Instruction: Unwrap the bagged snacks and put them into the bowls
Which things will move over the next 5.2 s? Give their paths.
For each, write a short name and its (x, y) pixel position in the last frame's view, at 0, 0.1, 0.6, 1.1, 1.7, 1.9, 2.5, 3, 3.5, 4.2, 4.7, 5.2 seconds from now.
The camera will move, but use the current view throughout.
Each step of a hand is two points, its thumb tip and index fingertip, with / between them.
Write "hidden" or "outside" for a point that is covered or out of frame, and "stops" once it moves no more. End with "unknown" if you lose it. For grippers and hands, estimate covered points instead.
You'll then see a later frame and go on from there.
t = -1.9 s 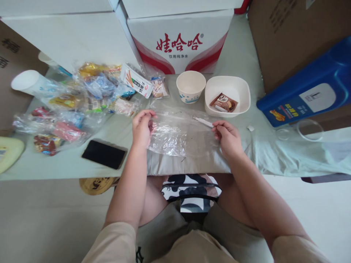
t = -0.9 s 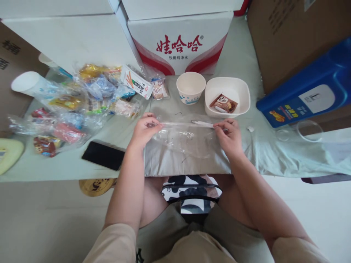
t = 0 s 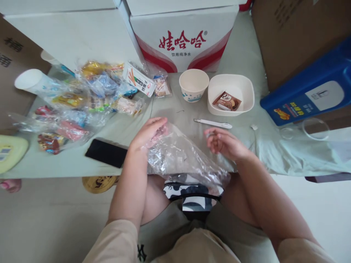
clear plastic wrap sheet: (184, 155) (184, 167) (192, 134) (189, 134) (195, 131) (195, 133) (193, 135) (193, 135) (193, 133) (189, 134) (192, 141) (190, 142)
left hand: (170, 117)/(164, 127) (180, 124)/(173, 131) (168, 115)/(189, 116) (186, 127)/(186, 125) (178, 129)/(186, 132) (177, 123)/(186, 131) (187, 127)/(186, 129) (190, 131)/(188, 128) (190, 131)/(189, 128) (181, 120)/(180, 124) (189, 131)/(185, 124) (187, 129)/(181, 123)
right hand: (212, 138)/(202, 137) (204, 140)/(198, 133) (196, 134)/(197, 135) (203, 129)/(200, 126) (217, 122)/(208, 133) (215, 121)/(208, 135) (209, 127)/(206, 139) (206, 130)/(206, 140) (200, 134)/(203, 143) (199, 137)/(194, 135) (201, 128)/(202, 138) (199, 134)/(204, 113)

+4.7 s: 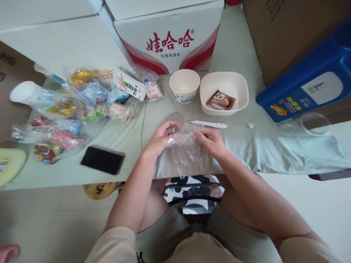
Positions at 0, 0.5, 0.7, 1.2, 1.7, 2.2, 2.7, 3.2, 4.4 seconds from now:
clear plastic wrap sheet: (185, 144) (184, 145) (185, 140) (186, 135) (185, 138) (189, 127) (188, 131) (190, 129) hidden
left hand: (181, 134)/(178, 127) (179, 133)/(174, 126) (177, 131)/(171, 125) (180, 133)/(177, 129) (170, 124)/(171, 134) (162, 125)/(160, 123) (188, 133)/(182, 128) (189, 124)/(180, 126) (178, 66)/(176, 72)
right hand: (193, 131)/(196, 141) (192, 136)/(197, 115) (191, 135)/(193, 121) (191, 133)/(193, 135) (205, 123)/(199, 135) (197, 131)/(202, 119) (187, 136)/(187, 135) (198, 128)/(195, 122) (187, 136)/(182, 137)

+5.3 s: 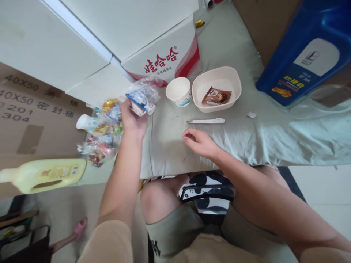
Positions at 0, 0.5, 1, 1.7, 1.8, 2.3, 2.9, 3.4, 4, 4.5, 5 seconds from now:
clear plastic snack wrapping: (143, 96) (182, 129) (180, 124) (180, 126) (176, 125) (179, 135) (176, 126) (175, 126) (174, 129) (167, 135) (168, 138)
blue and beige snack packets: (139, 102) (183, 132) (181, 126) (179, 130) (177, 129) (179, 136) (177, 126) (174, 125) (174, 129) (179, 135) (182, 138)
white utility knife: (207, 121) (207, 121) (207, 121) (207, 121) (207, 121) (207, 121) (200, 121) (185, 127) (191, 122) (197, 122) (197, 122)
left hand: (133, 96)/(140, 100) (174, 127)/(180, 123) (180, 132)/(177, 120) (180, 126)/(175, 130) (176, 125)/(172, 130) (170, 127)/(174, 127) (170, 125)/(162, 117) (173, 127)/(164, 122) (173, 128)/(167, 125) (157, 124)/(159, 128) (158, 125)/(157, 127)
right hand: (184, 139)/(182, 138) (192, 123)/(185, 125) (185, 125)/(190, 118) (187, 129)/(181, 122) (186, 133)/(180, 124) (189, 139)/(177, 129) (204, 125)/(199, 117) (189, 129)/(185, 128) (197, 128)/(193, 127) (185, 139)/(182, 129) (190, 137)/(189, 139)

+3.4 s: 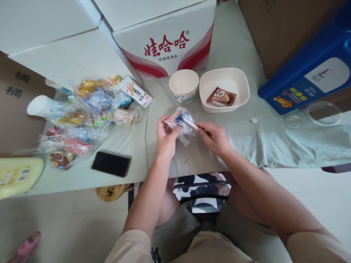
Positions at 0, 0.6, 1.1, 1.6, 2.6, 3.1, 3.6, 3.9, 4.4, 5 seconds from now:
clear plastic snack wrapping: (182, 124) (178, 127) (171, 133) (171, 136) (177, 143) (178, 145) (178, 145) (177, 146) (178, 146) (180, 146)
blue and beige snack packets: (181, 122) (178, 126) (186, 134) (186, 137) (191, 139) (192, 138) (192, 139) (193, 141) (194, 136) (197, 136)
white utility knife: (195, 126) (199, 121) (207, 122) stops
left hand: (180, 125)/(167, 118) (176, 125)/(169, 121) (160, 120)/(163, 124) (159, 120)/(159, 123) (167, 121)/(168, 129) (168, 122)/(169, 129) (170, 123)/(169, 131) (171, 122)/(169, 132) (169, 123)/(168, 131) (169, 118)/(171, 129)
right hand: (198, 129)/(191, 127) (203, 127)/(198, 126) (191, 139)/(188, 128) (195, 137)/(193, 139) (188, 151)/(186, 132) (187, 149)/(185, 131) (187, 150)/(185, 131) (187, 153)/(185, 133) (188, 145)/(186, 125) (188, 146)/(185, 124)

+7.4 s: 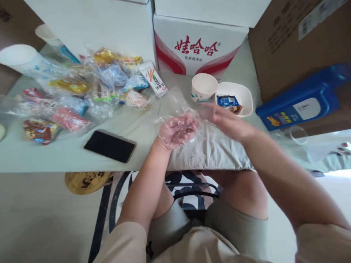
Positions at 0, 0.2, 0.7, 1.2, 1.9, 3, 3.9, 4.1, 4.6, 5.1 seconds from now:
clear plastic snack wrapping: (178, 121) (188, 138) (197, 124) (201, 124) (192, 135) (198, 122) (191, 122) (191, 123) (194, 125) (193, 128)
left hand: (184, 113)/(186, 120) (182, 114)/(190, 122) (191, 117)/(190, 118) (194, 114)/(185, 107) (184, 115)/(181, 111) (178, 104)/(171, 103) (173, 106)/(168, 107) (172, 107)/(168, 107) (175, 110)/(171, 107) (181, 113)/(177, 111)

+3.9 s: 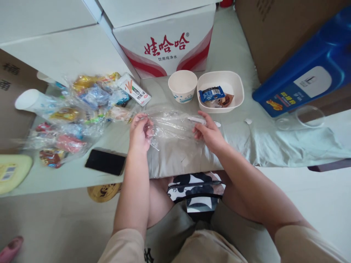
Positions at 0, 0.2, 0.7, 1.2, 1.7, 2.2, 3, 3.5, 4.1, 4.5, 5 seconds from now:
clear plastic snack wrapping: (173, 128) (173, 128) (175, 131) (176, 134) (176, 132) (179, 131) (177, 131) (183, 130) (181, 139) (188, 169) (182, 138)
left hand: (149, 116)/(145, 117) (149, 116)/(146, 117) (153, 118)/(148, 116) (159, 121)/(156, 119) (155, 119)/(152, 121) (149, 114)/(140, 112) (151, 120)/(144, 114) (156, 125)/(152, 118) (150, 125)/(144, 131) (166, 132)/(161, 132) (129, 113)/(152, 111)
right hand: (192, 123)/(196, 111) (193, 122)/(194, 115) (195, 123)/(195, 121) (192, 128)/(191, 127) (195, 124)/(195, 121) (208, 115)/(209, 109) (205, 124)/(201, 119) (214, 120)/(212, 112) (214, 131)/(215, 133) (196, 136)/(191, 133) (191, 136)/(194, 140)

